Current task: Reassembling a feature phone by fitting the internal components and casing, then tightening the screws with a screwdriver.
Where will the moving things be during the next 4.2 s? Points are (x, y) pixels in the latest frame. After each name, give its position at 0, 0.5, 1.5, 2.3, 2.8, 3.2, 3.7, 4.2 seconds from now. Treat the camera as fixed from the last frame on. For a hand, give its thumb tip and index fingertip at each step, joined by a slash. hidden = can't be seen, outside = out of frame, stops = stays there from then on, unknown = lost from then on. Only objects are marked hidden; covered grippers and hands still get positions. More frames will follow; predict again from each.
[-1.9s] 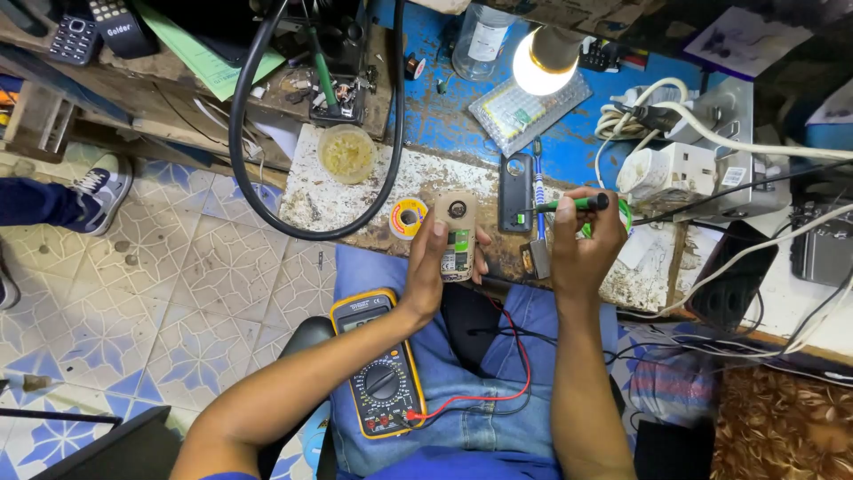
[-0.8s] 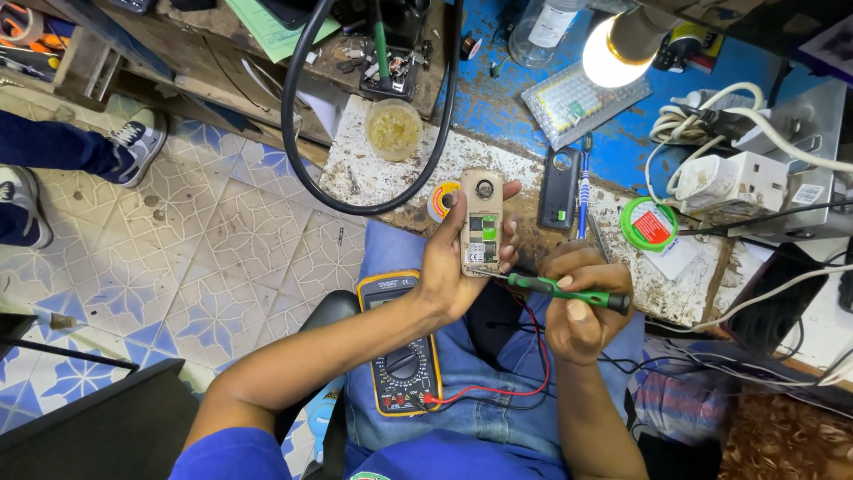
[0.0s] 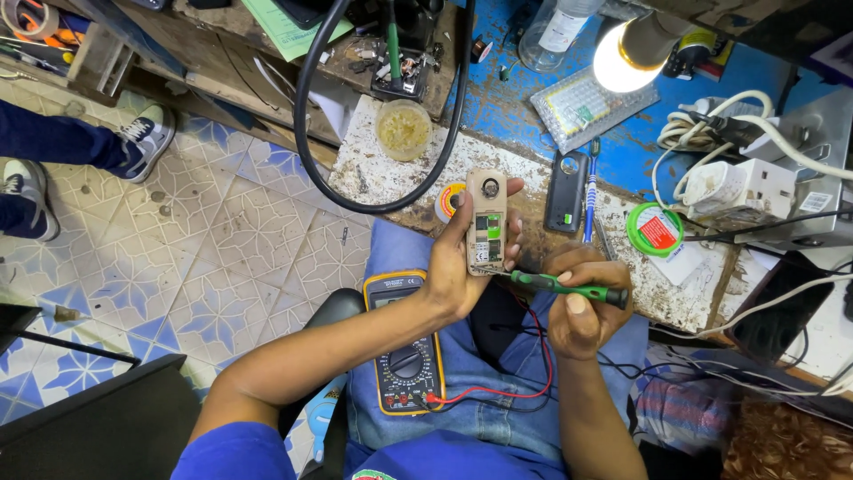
beige and black feature phone: (486, 221) (483, 221) (487, 223) (488, 223) (116, 120) outside outside (498, 258)
green and black screwdriver: (560, 285) (564, 280) (609, 270) (623, 263) (670, 254) (672, 250) (694, 271) (745, 300)
orange phone battery: hidden hidden hidden hidden hidden outside outside (498, 215)
left hand: (462, 194)/(517, 182) (462, 195)/(513, 180) (518, 222)/(520, 188) (510, 220)/(517, 187) (111, 78)/(98, 61) outside outside (487, 282)/(490, 229)
right hand: (574, 297)/(568, 285) (577, 290)/(574, 278) (624, 280)/(622, 271) (630, 267)/(628, 256) (700, 259)/(659, 253) (700, 257)/(678, 245) (723, 282)/(712, 264) (784, 317)/(764, 298)

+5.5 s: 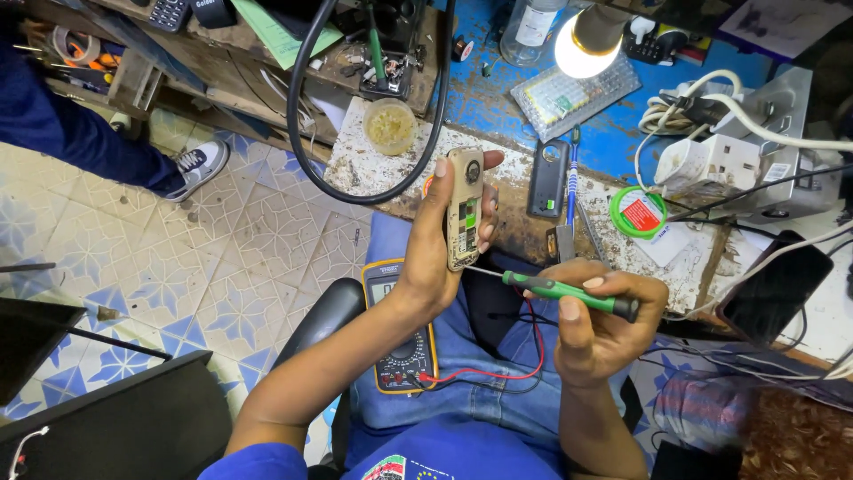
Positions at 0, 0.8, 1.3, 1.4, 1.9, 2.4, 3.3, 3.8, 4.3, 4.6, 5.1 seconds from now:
beige and black feature phone: (465, 209) (454, 198) (460, 198) (461, 199) (456, 202) (460, 205) (442, 202) (425, 201) (448, 237) (478, 288) (489, 322)
green and black screwdriver: (560, 291) (523, 278) (528, 272) (528, 271) (522, 271) (526, 272) (619, 186) (592, 202) stops
orange phone battery: hidden (488, 195) (488, 195) (488, 195) (488, 195) (488, 195) (488, 195) (471, 196) (551, 278) (545, 334) (488, 401)
left hand: (439, 167)/(497, 157) (434, 164)/(479, 153) (434, 163)/(488, 160) (436, 163)/(488, 160) (429, 167)/(480, 160) (436, 170)/(484, 167) (400, 162)/(471, 157) (379, 162)/(457, 153) (407, 196)/(480, 186) (443, 237)/(521, 243) (455, 270)/(536, 279)
right hand: (568, 302)/(599, 295) (525, 293)/(551, 269) (532, 285)/(553, 261) (533, 279)/(555, 274) (526, 280)/(545, 267) (526, 275)/(542, 267) (633, 211)/(634, 182) (475, 215)/(475, 185) (543, 257)/(551, 214) (547, 302)/(552, 269) (492, 359)/(496, 336)

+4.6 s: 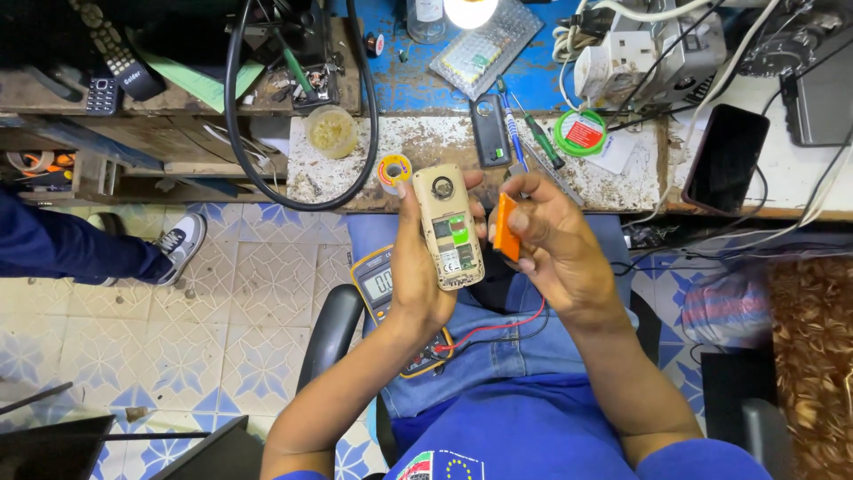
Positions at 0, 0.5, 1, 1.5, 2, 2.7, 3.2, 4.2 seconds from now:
beige and black feature phone: (449, 227) (460, 242) (456, 235) (427, 206) (469, 213) (506, 257) (492, 254) (482, 249)
orange phone battery: (505, 225) (457, 273) (455, 257) (444, 217) (501, 221) hidden hidden hidden
black charging cable: (626, 267) (626, 267) (626, 267) (626, 267) (597, 255) (788, 293) (705, 300) (665, 286)
left hand: (400, 188)/(474, 176) (413, 204)/(489, 191) (414, 188)/(484, 183) (380, 177)/(458, 176) (438, 174)/(495, 186) (495, 206)/(514, 231) (494, 221)/(503, 211) (476, 216)/(482, 196)
right hand: (511, 215)/(509, 188) (472, 270)/(468, 247) (468, 256)/(455, 226) (544, 243)/(523, 242) (495, 282)/(494, 280) (567, 345)/(536, 329) (539, 321)/(529, 346) (527, 305)/(518, 336)

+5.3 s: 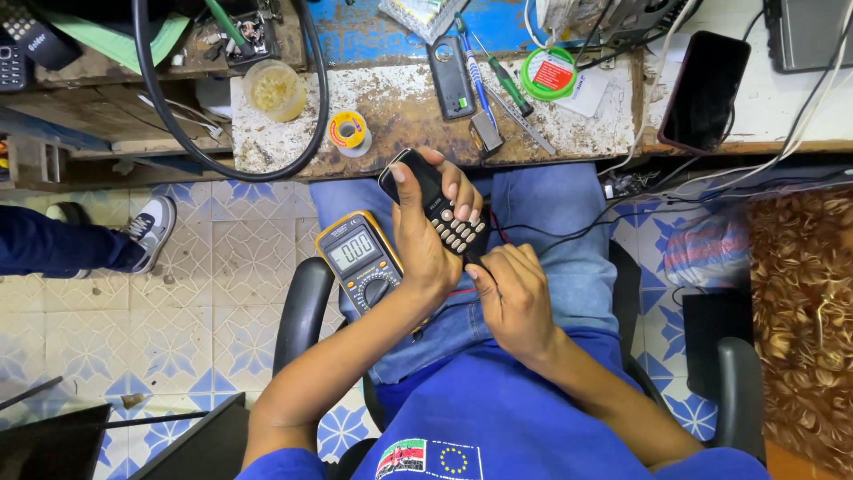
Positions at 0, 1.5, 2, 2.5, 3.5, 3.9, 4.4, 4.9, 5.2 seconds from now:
beige and black feature phone: (433, 204) (408, 156) (403, 148) stops
black charging cable: (566, 237) (535, 220) (520, 212) (519, 208) stops
left hand: (394, 167)/(439, 156) (384, 160)/(416, 132) (385, 154)/(407, 134) stops
right hand: (471, 267)/(479, 279) (426, 208)/(435, 211) (422, 199)/(431, 207) (419, 195)/(424, 205) stops

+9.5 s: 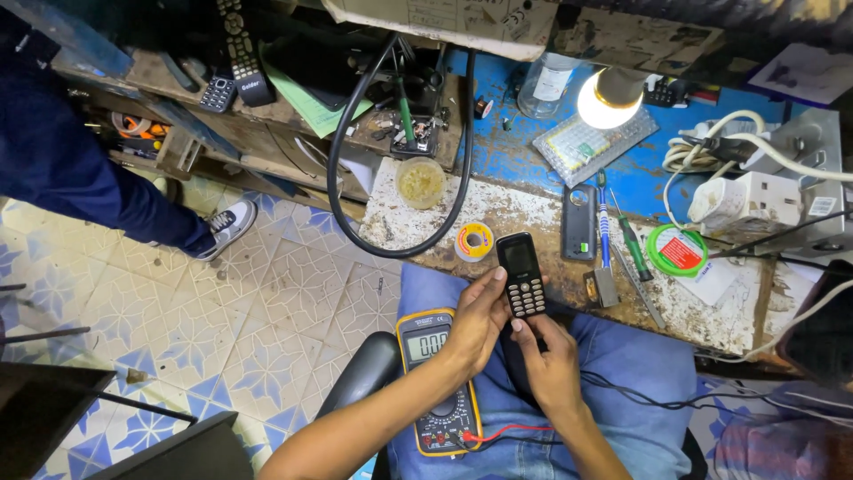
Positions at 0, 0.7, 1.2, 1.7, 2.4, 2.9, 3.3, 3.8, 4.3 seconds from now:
beige and black feature phone: (521, 275) (522, 274) (521, 273) (522, 272) (523, 273) (522, 282) (512, 284) (519, 281) (506, 282)
black charging cable: (626, 392) (623, 391) (625, 388) (624, 387) (626, 387) (638, 384) (662, 380) (602, 365) (648, 376)
left hand: (504, 271)/(527, 264) (503, 269)/(525, 268) (502, 270)/(517, 271) (503, 270)/(519, 266) (505, 269)/(521, 263) (515, 279)/(534, 261) (521, 285)/(525, 257) (518, 280)/(523, 271) (495, 269)/(529, 252)
right hand: (518, 323)/(516, 334) (518, 321)/(516, 336) (517, 323)/(514, 335) (517, 318)/(512, 331) (520, 318)/(513, 328) (517, 323)/(531, 320) (570, 316)/(566, 311) (622, 271)/(613, 262) (551, 294)/(548, 284)

